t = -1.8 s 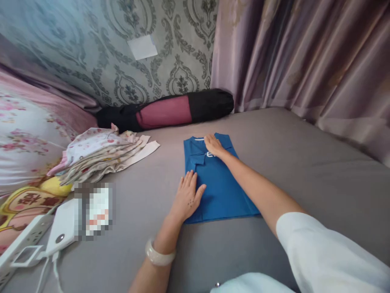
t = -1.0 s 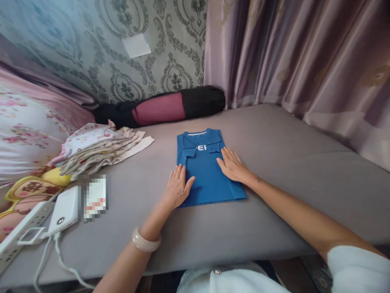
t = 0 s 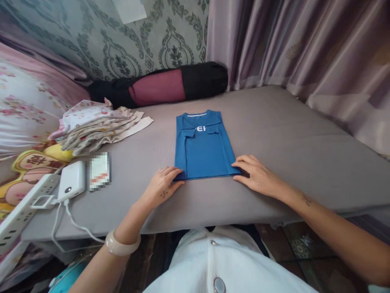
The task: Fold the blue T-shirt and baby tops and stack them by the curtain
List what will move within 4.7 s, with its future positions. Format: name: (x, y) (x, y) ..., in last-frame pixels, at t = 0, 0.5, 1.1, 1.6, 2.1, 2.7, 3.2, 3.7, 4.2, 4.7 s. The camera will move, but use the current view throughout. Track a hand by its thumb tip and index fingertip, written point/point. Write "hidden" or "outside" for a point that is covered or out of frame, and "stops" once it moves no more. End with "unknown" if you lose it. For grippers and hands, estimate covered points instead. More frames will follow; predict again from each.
left hand: (183, 181)/(183, 171) (180, 179)/(183, 179) (177, 168)/(181, 164) (179, 161)/(179, 160) (178, 158)/(179, 157) (177, 157)/(175, 152) (201, 160)/(202, 149) (200, 162)/(202, 149) (198, 162)/(202, 150) (193, 159)/(190, 147)
right hand: (235, 176)/(230, 167) (236, 173)/(229, 172) (237, 166)/(226, 162) (234, 161)/(229, 162) (231, 153)/(230, 151) (235, 153)/(233, 148) (206, 170)/(200, 158) (210, 169)/(202, 156) (213, 168)/(205, 155) (217, 162)/(216, 148)

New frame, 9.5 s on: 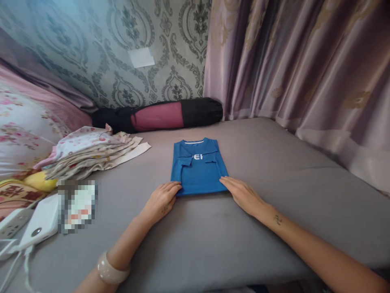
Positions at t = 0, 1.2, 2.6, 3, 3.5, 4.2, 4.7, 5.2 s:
left hand: (174, 194)/(183, 188) (175, 162)/(176, 164) (177, 155)/(175, 157) (185, 154)/(178, 153) (200, 164)/(192, 157) (196, 161)/(194, 155) (190, 160)/(182, 154) (185, 158)/(178, 153)
right hand: (237, 189)/(219, 181) (223, 159)/(224, 163) (219, 150)/(222, 153) (216, 150)/(219, 149) (204, 162)/(206, 154) (198, 162)/(197, 154) (205, 159)/(208, 151) (211, 155)/(215, 148)

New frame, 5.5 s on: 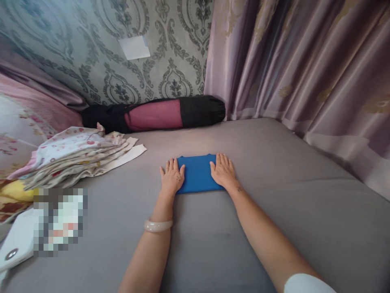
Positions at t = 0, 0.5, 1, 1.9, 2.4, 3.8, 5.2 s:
left hand: (184, 166)/(177, 159) (185, 167)/(180, 159) (157, 156)/(166, 155) (144, 167)/(153, 156) (144, 166)/(149, 160) (158, 158)/(163, 157) (184, 166)/(183, 164)
right hand: (212, 162)/(218, 155) (210, 163)/(215, 155) (209, 163)/(214, 155) (196, 169)/(201, 159) (175, 173)/(180, 162) (172, 170)/(176, 159) (206, 163)/(209, 157)

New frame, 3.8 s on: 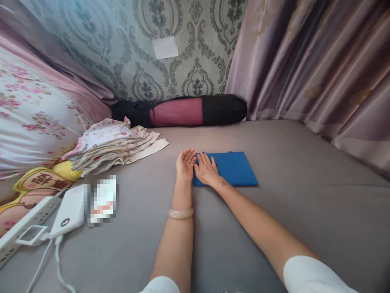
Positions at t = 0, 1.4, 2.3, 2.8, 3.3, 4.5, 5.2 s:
blue T-shirt: (224, 168) (220, 170) (225, 170) (228, 167) (228, 145) (225, 171) (221, 170)
left hand: (184, 152)/(190, 150) (208, 161)/(208, 159) (202, 156)/(202, 151) (206, 153)/(207, 150) (199, 138)/(206, 133) (213, 175)/(212, 173) (220, 166)/(215, 159)
right hand: (196, 164)/(198, 154) (229, 159)/(231, 154) (238, 157)/(234, 155) (249, 153)/(241, 152) (254, 139)/(248, 138) (241, 178)/(234, 178) (223, 167)/(221, 159)

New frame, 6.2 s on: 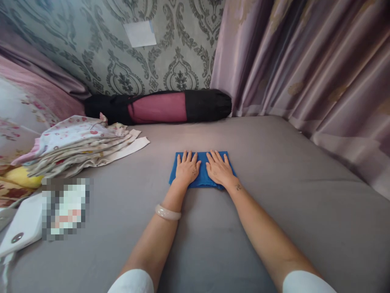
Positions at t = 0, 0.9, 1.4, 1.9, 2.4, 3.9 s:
left hand: (200, 162)/(197, 153) (193, 160)/(184, 152) (188, 160)/(179, 153) (161, 148)/(168, 149) (149, 154)/(159, 149) (148, 156)/(156, 150)
right hand: (208, 163)/(207, 154) (215, 160)/(219, 151) (220, 160)/(225, 153) (215, 162)/(218, 153) (204, 163)/(209, 153) (168, 169)/(173, 157)

